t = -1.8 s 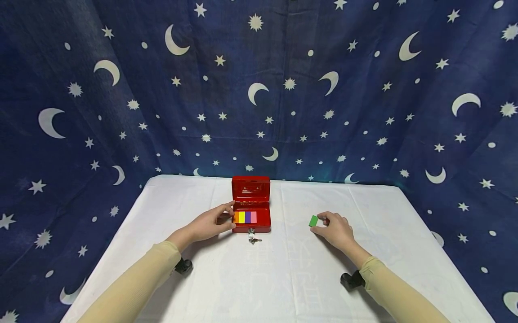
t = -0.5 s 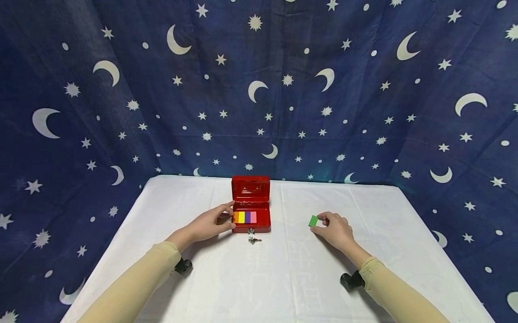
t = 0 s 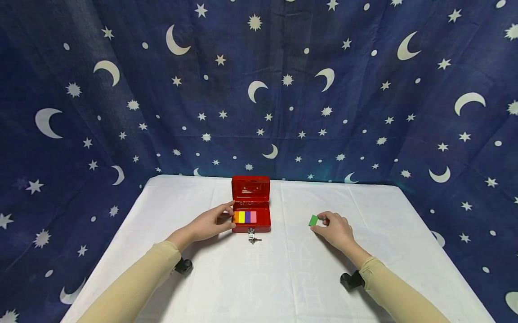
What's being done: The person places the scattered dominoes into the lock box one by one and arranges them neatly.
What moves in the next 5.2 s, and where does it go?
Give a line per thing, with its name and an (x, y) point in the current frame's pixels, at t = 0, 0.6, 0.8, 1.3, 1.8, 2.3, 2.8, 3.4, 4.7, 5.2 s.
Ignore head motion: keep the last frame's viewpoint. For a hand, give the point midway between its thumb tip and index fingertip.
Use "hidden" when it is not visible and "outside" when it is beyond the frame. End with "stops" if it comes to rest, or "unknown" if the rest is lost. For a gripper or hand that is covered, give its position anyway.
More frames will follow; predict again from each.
green domino: (313, 221) (313, 221) (313, 221) (313, 221) (313, 221) (313, 221) (313, 221) (313, 216) (294, 211) (288, 210)
right hand: (318, 224) (318, 224) (318, 224) (318, 224) (318, 224) (318, 224) (318, 224) (317, 217) (298, 212) (291, 212)

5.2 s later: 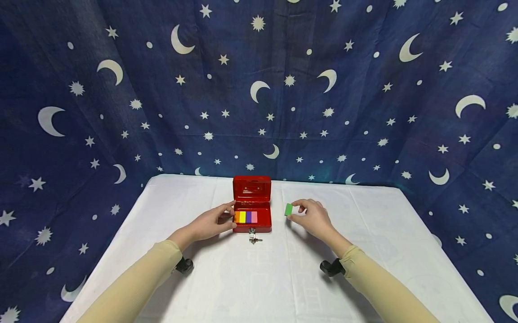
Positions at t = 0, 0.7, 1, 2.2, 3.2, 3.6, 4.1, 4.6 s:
green domino: (289, 210) (281, 210) (277, 210) (269, 210) (263, 210) (261, 211) stops
right hand: (292, 212) (284, 212) (281, 212) (272, 212) (265, 212) (264, 213) stops

